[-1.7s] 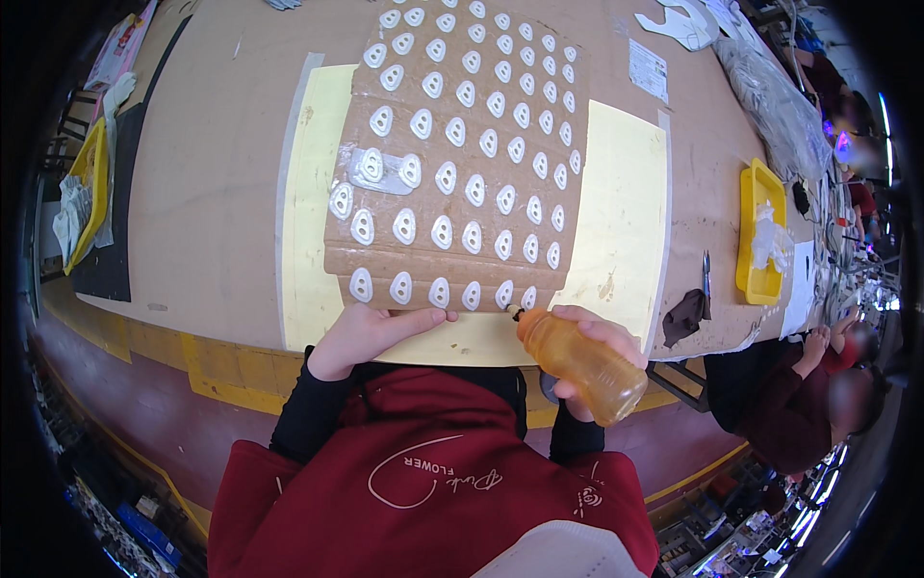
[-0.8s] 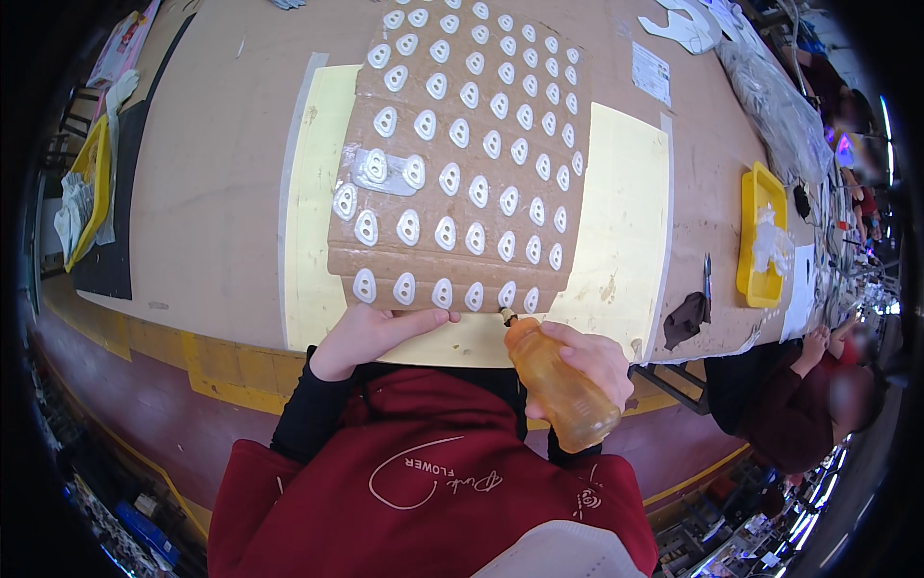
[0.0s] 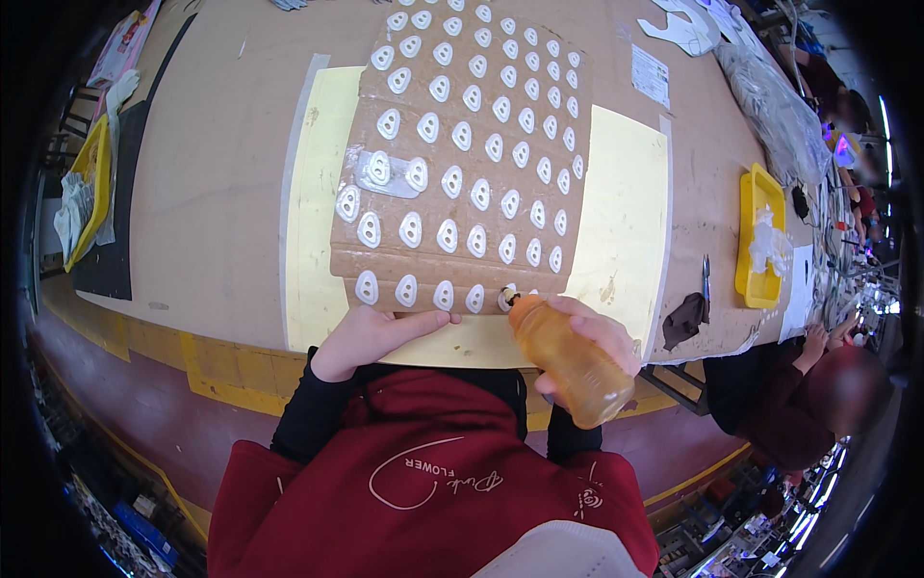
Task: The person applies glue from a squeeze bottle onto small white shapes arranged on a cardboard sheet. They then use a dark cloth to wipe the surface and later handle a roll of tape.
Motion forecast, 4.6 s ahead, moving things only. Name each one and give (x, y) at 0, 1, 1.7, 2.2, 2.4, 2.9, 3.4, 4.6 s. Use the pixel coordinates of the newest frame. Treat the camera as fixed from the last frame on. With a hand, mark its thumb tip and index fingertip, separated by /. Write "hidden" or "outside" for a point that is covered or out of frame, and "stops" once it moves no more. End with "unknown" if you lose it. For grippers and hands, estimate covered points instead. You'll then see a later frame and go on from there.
orange glue squeeze bottle: (569, 358) (584, 339) (612, 333) (643, 342) (587, 312) (577, 324) (562, 362) (560, 371)
right hand: (517, 382)/(571, 318) (539, 362)/(588, 297) (585, 350)/(627, 290) (680, 379)/(669, 299) (600, 339)/(602, 271) (558, 356)/(586, 280) (522, 398)/(559, 318) (515, 403)/(559, 334)

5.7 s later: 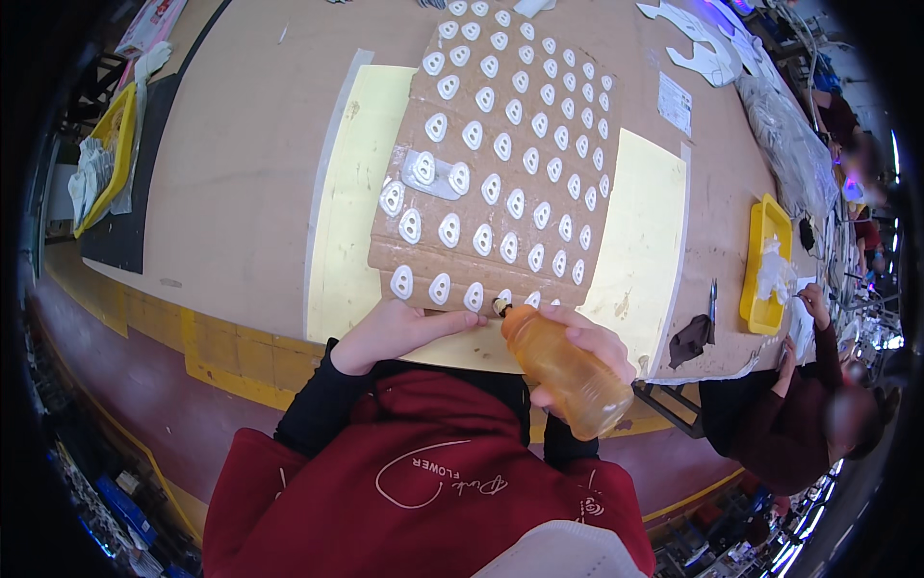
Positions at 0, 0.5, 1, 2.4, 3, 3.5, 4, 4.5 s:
orange glue squeeze bottle: (566, 370) (581, 349) (576, 343) (579, 324) (569, 353) (548, 379) (539, 379) (547, 359)
right hand: (510, 403)/(565, 328) (532, 369)/(580, 310) (529, 372)/(577, 305) (574, 350)/(587, 271) (534, 388)/(567, 308) (494, 417)/(547, 336) (481, 412)/(538, 337) (491, 395)/(549, 313)

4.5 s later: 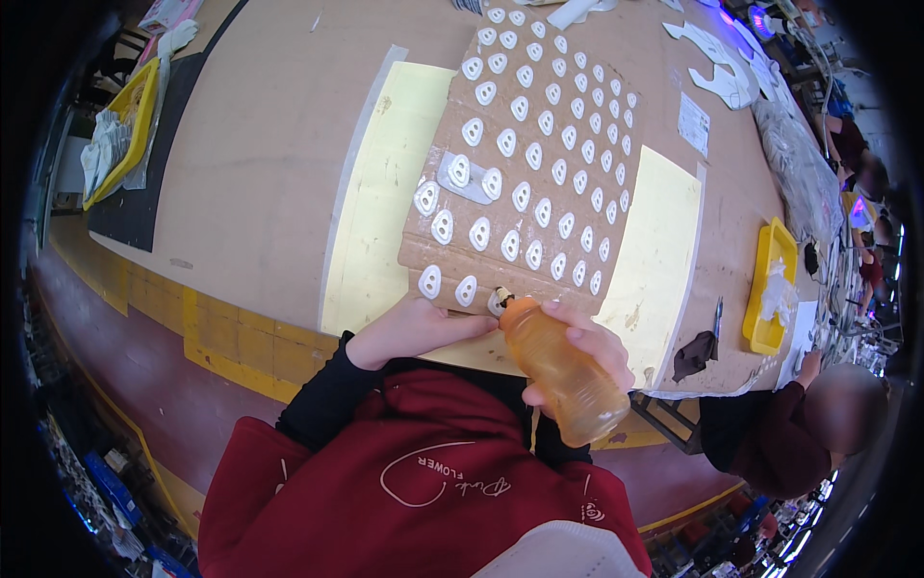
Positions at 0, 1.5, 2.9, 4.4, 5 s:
orange glue squeeze bottle: (563, 370) (609, 333) (564, 351) (541, 367) (554, 352)
right hand: (505, 402)/(568, 325) (635, 373)/(622, 288) (527, 391)/(564, 304) (487, 409)/(552, 321) (501, 403)/(562, 304)

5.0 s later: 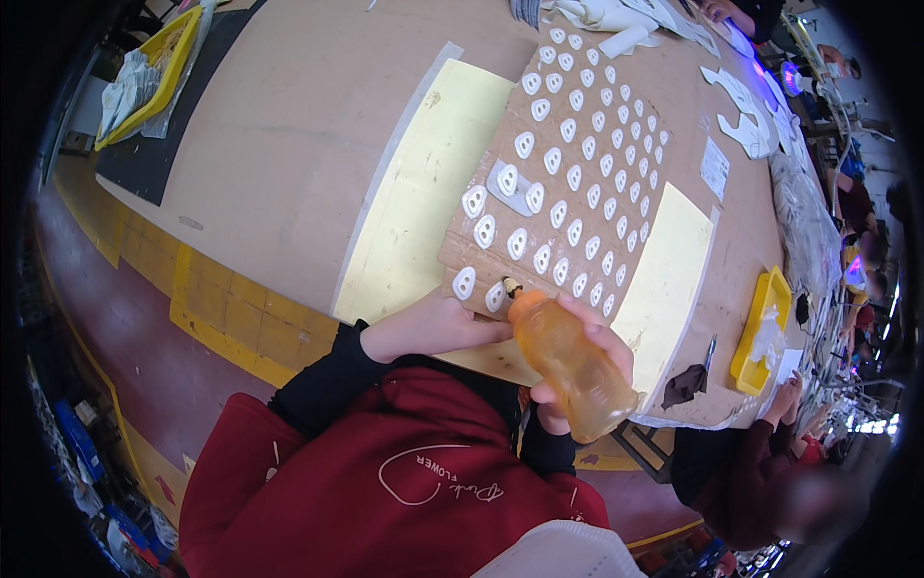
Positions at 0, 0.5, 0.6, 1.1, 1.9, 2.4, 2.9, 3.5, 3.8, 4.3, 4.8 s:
orange glue squeeze bottle: (572, 364) (581, 358) (587, 359) (584, 323) (598, 331) (574, 325) (563, 356) (546, 371) (545, 369) (557, 361) (530, 366)
left hand: (503, 335)/(515, 306) (512, 339)/(524, 306) (515, 340)/(527, 306) (517, 336)/(527, 304) (516, 339)/(524, 305) (517, 336)/(526, 306) (505, 332)/(503, 319) (499, 329)/(506, 315) (500, 331)/(500, 317) (503, 322)/(507, 308) (391, 289)/(415, 277)
right hand: (515, 408)/(584, 320) (525, 386)/(597, 320) (530, 384)/(604, 321) (597, 361)/(604, 276) (618, 360)/(616, 288) (580, 354)/(590, 277) (519, 395)/(576, 308) (496, 420)/(552, 323) (499, 416)/(559, 319) (541, 401)/(577, 311) (479, 396)/(532, 326)

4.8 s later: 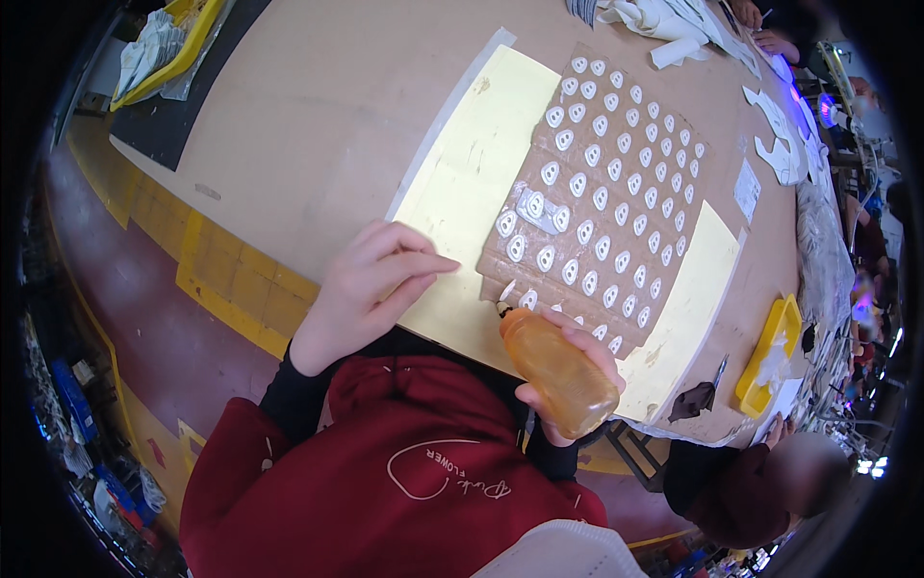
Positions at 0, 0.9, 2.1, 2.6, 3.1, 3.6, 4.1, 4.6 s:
orange glue squeeze bottle: (557, 370) (593, 402) (601, 290) (578, 293) (573, 329) (588, 333) (611, 353) (681, 388)
left hand: (421, 276)/(449, 266) (467, 285)/(495, 290) (519, 386)/(502, 333) (494, 384)/(486, 356) (472, 276)/(510, 280) (474, 278)/(496, 281) (427, 231)/(450, 186) (433, 197)/(360, 111)
right hand: (502, 395)/(562, 329) (627, 441)/(601, 367) (589, 300)/(616, 255) (541, 309)/(583, 252) (529, 347)/(576, 284) (573, 342)/(608, 292) (641, 357)/(608, 322) (708, 379)/(680, 367)

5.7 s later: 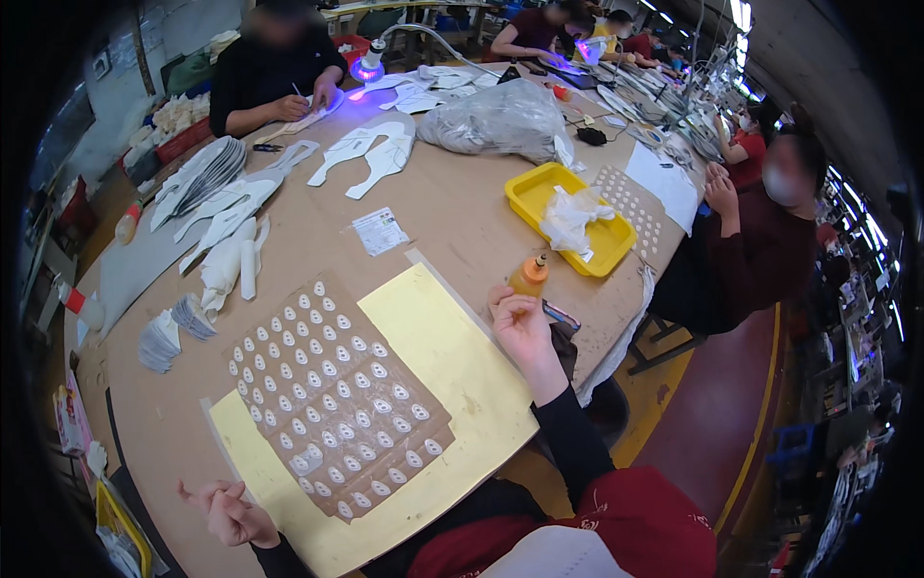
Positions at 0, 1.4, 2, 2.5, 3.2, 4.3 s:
orange glue squeeze bottle: (525, 282) (524, 288) (548, 188) (542, 195) (549, 190) (549, 190)
left hand: (221, 493)/(236, 488) (226, 485)/(241, 480) (217, 459)/(235, 469) (209, 454)/(228, 470) (235, 434)/(218, 410) (249, 426)/(230, 402)
right hand: (527, 287)/(508, 288) (519, 293)/(536, 261) (532, 196)/(549, 176) (526, 203)/(543, 179) (671, 200)/(652, 175) (697, 231)/(683, 213)

